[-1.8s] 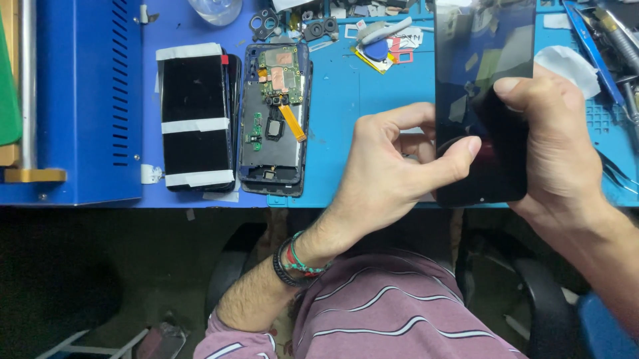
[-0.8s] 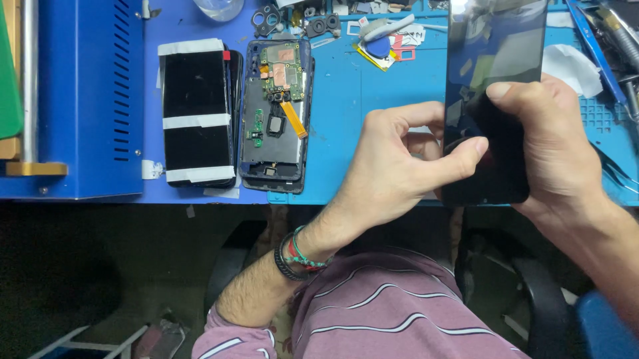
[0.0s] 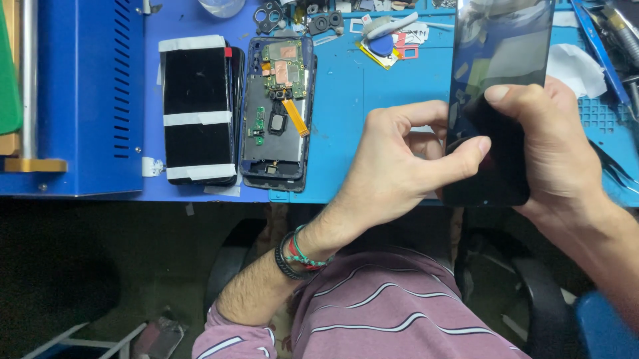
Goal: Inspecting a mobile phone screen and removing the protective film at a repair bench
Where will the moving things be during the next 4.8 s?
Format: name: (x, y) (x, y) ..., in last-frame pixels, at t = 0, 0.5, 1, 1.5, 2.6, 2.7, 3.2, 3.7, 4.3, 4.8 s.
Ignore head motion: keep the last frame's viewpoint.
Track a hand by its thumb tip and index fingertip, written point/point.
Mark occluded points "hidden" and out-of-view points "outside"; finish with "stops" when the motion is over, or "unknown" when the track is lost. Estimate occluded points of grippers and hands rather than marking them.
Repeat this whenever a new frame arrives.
left hand: (486, 146)/(461, 161) (487, 150)/(472, 156) (488, 154)/(480, 154) (490, 155)/(479, 156) (478, 125)/(436, 154) (468, 113)/(444, 125) (446, 81)/(446, 82) (446, 83)/(441, 85) (439, 91)/(440, 93) (435, 93)/(435, 93)
right hand: (491, 93)/(480, 95) (489, 98)/(479, 99) (487, 99)/(482, 98) (486, 96)/(476, 94) (488, 120)/(474, 101) (495, 120)/(479, 97) (496, 125)/(482, 108) (489, 126)/(477, 109) (484, 127)/(469, 101) (482, 126)/(469, 108)

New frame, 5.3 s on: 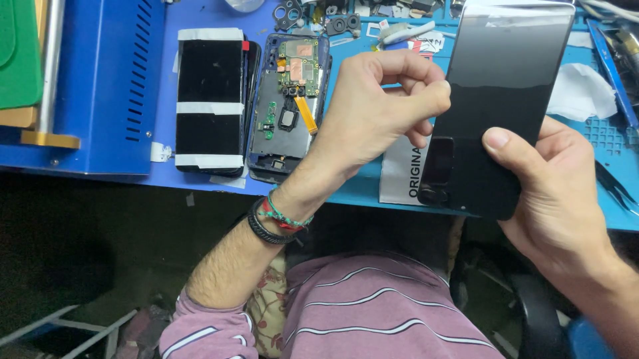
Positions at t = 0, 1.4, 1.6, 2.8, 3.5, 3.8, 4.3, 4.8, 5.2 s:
left hand: (443, 94)/(444, 102) (439, 89)/(440, 97) (441, 87)/(439, 94) (443, 91)/(435, 99) (449, 87)/(432, 104) (449, 88)/(432, 103) (454, 91)/(428, 106) (461, 91)/(419, 107) (461, 90)/(421, 106)
right hand: (486, 136)/(479, 110) (479, 141)/(471, 124) (479, 141)/(470, 120) (484, 133)/(476, 113) (483, 138)/(469, 119) stops

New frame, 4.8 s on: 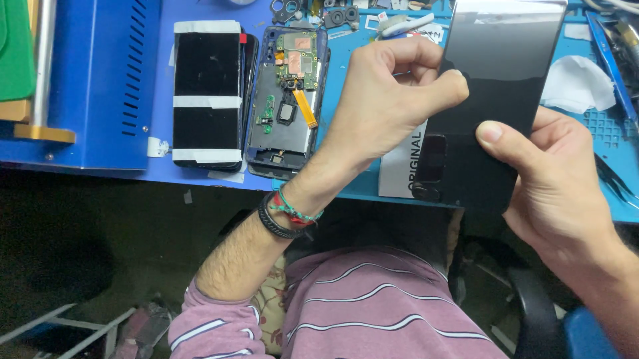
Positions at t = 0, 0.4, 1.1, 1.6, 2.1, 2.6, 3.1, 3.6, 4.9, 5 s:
black phone screen panel: (487, 101) (487, 101) (483, 100) (480, 102) (480, 104) (477, 104) (472, 105) (467, 105) (492, 99) (489, 98)
left hand: (460, 82)/(418, 100) (461, 82)/(421, 98) (459, 83)/(412, 94) (464, 86)/(422, 99) (469, 87)/(437, 102) (471, 86)/(467, 95) (474, 90)/(454, 100) (479, 92)/(466, 92) (469, 119)/(460, 116) (474, 120)/(469, 116)
right hand: (481, 133)/(470, 109) (481, 131)/(468, 110) (477, 132)/(466, 109) (474, 134)/(467, 114) (473, 135)/(466, 113) (472, 131)/(462, 114) (465, 134)/(459, 115) (461, 135)/(454, 117) (488, 123)/(473, 105) (485, 126)/(473, 108)

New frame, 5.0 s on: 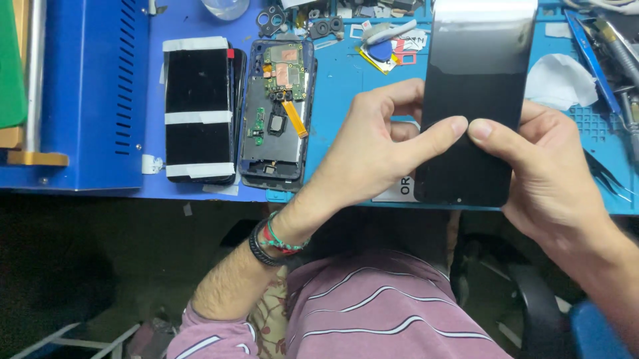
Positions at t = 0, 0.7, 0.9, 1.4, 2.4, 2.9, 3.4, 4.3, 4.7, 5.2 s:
black phone screen panel: (473, 102) (472, 113) (474, 114) stops
left hand: (459, 125)/(455, 120) (465, 137)/(470, 122) (468, 138)/(472, 120) (469, 138)/(474, 116) (470, 139)/(469, 125) (469, 141)/(466, 128) stops
right hand: (472, 129)/(460, 111) (519, 98)/(513, 99) (519, 99)/(517, 100) (518, 93)/(524, 101) (519, 94)/(519, 97) (519, 89)/(526, 98) (519, 88)/(525, 99) (519, 84)/(525, 91) (520, 86)/(525, 93) (520, 85)/(524, 101)

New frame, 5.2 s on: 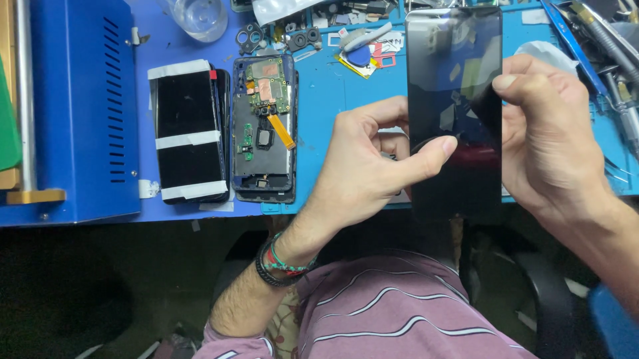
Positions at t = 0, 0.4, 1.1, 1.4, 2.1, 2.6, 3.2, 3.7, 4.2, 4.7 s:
black phone screen panel: (455, 114) (455, 113) (454, 113) (455, 114) (461, 114) (463, 115) (465, 115) (468, 116) stops
left hand: (451, 143)/(448, 133) (451, 142)/(448, 130) (451, 143)/(448, 132) (451, 142)/(447, 132) (455, 144)/(454, 131) (458, 145)/(446, 142) (461, 148)/(443, 148) (464, 152)/(450, 149) stops
right hand: (495, 81)/(502, 96) (491, 84)/(501, 97) (482, 86)/(492, 96) (481, 91)/(482, 92) (476, 97)/(454, 92) (474, 98)/(457, 97) (473, 96)/(460, 100) (466, 101)/(451, 104) (461, 105)/(428, 76) (455, 108)/(418, 82)

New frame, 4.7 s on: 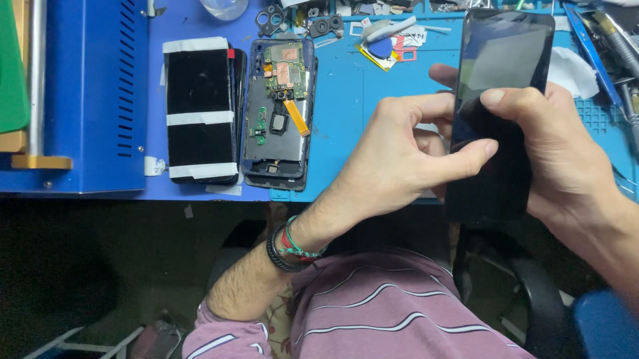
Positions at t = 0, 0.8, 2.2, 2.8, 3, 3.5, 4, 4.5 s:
black phone screen panel: (497, 116) (491, 118) (482, 102) (482, 100) (479, 99) stops
left hand: (494, 149)/(479, 144) (488, 153)/(469, 150) (440, 70)/(435, 85) (438, 69)/(434, 79) (432, 71)/(431, 78) (428, 73)/(428, 79) (428, 71)/(429, 77) (430, 68)/(426, 71)
right hand: (485, 101)/(444, 75) (475, 103)/(444, 76) (494, 134)/(488, 117) (492, 136)/(489, 120) (487, 136)/(487, 119) (487, 136)/(485, 118) (486, 137)/(487, 125) (486, 135)/(489, 126)

